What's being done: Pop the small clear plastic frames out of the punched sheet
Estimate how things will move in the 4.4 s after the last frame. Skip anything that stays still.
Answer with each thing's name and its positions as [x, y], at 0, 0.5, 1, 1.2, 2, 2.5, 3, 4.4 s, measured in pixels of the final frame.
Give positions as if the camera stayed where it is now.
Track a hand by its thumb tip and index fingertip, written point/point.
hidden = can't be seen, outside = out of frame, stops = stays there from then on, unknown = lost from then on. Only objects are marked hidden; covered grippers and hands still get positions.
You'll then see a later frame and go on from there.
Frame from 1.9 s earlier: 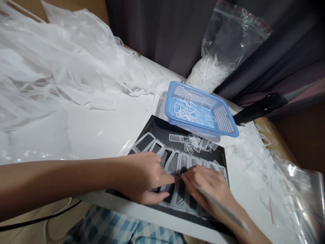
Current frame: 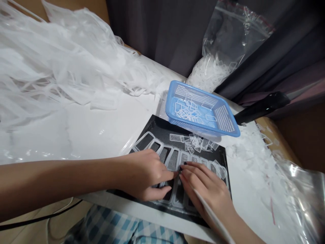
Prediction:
flat metal picking tool: [211, 213] [238, 164] [248, 179] [239, 173] [216, 202] [183, 202] [253, 181] [223, 171]
left hand: [167, 186]/[170, 180] [166, 185]/[177, 175] [163, 211]/[164, 204] [162, 203]/[159, 197] [159, 204]/[153, 200] [158, 205]/[151, 203] [159, 202]/[150, 205] [171, 204]/[185, 183]
right hand: [185, 177]/[179, 176] [217, 149]/[213, 146] [213, 158]/[199, 155] [208, 164]/[194, 170] [180, 197]/[184, 210] [181, 205]/[177, 211] [216, 154]/[217, 157] [195, 170]/[196, 178]

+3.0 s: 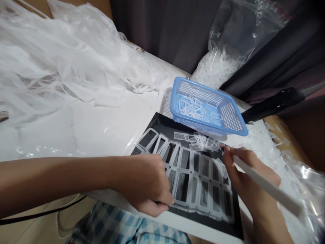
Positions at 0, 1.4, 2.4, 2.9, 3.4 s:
flat metal picking tool: [264, 183] [231, 172] [276, 166] [229, 161] [228, 170]
left hand: [164, 201]/[154, 203] [176, 204]/[190, 183] [176, 196]/[178, 181] [177, 196]/[188, 172] [177, 194]/[185, 172]
right hand: [223, 154]/[224, 157] [200, 169]/[202, 177] [230, 148]/[228, 149] [199, 160]/[198, 167] [196, 167]/[192, 170]

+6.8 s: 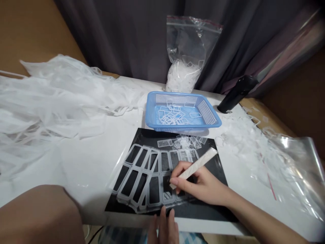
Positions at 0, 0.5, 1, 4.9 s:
flat metal picking tool: [194, 167] [197, 174] [203, 188] [226, 146]
right hand: [172, 182]/[173, 184] [170, 183]/[171, 189] [173, 197]/[174, 204] [198, 148]/[200, 156]

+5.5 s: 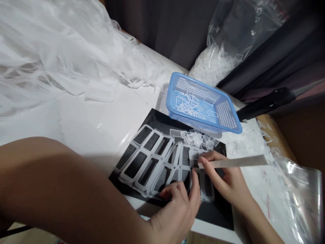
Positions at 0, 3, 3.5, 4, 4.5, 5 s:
flat metal picking tool: [232, 163] [257, 154] [236, 154] [233, 157] [242, 158] [257, 146]
left hand: [194, 206]/[198, 182] [186, 226]/[189, 203] outside/[211, 192] [197, 240]/[209, 191] stops
right hand: [203, 161]/[202, 170] [233, 146]/[229, 146] [215, 161]/[222, 173] [213, 164]/[221, 175] [223, 156]/[230, 165] [240, 150]/[247, 157]

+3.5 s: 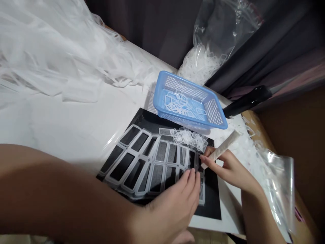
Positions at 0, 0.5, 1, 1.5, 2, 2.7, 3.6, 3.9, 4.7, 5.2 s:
flat metal picking tool: [221, 149] [218, 151] [226, 153] [240, 140] [250, 141] [212, 162] [227, 168] [218, 169] [231, 177] [246, 148]
left hand: [193, 237]/[200, 187] [188, 234]/[198, 186] [188, 232]/[198, 186] [187, 232]/[198, 186] [187, 231]/[196, 180] [190, 225]/[189, 194] [191, 219]/[192, 197] [192, 221]/[193, 197] [190, 232]/[190, 200] [188, 234]/[192, 201]
right hand: [202, 157]/[209, 168] [200, 159]/[208, 170] [209, 152]/[217, 160] [226, 145]/[232, 151] [222, 145]/[227, 156] [197, 179]/[199, 180] [201, 180]/[204, 186] [197, 181]/[199, 186] [208, 157]/[211, 167] [215, 144]/[218, 152]

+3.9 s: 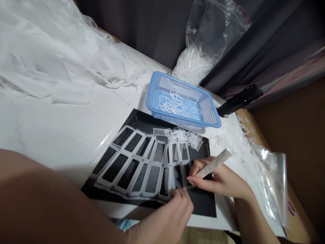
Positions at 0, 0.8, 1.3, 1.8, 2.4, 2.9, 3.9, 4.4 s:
flat metal picking tool: [211, 167] [223, 174] [237, 145] [223, 170] [246, 180] [258, 189] [178, 157] [200, 163]
translucent punched plastic sheet: [146, 163] [149, 164] [148, 163] [151, 163] [157, 163] [174, 165] [177, 172] [178, 169]
left hand: [187, 220]/[188, 196] [183, 232]/[185, 200] [182, 233]/[187, 200] [187, 229]/[204, 218] [189, 238]/[209, 225] [190, 224]/[204, 205] [172, 197]/[178, 176] [154, 188]/[171, 170]
right hand: [190, 180]/[193, 185] [201, 156]/[204, 165] [208, 143]/[211, 150] [195, 160]/[198, 166] [221, 166]/[224, 169] [237, 171]/[239, 166] [159, 158]/[153, 158] [176, 144]/[169, 141]

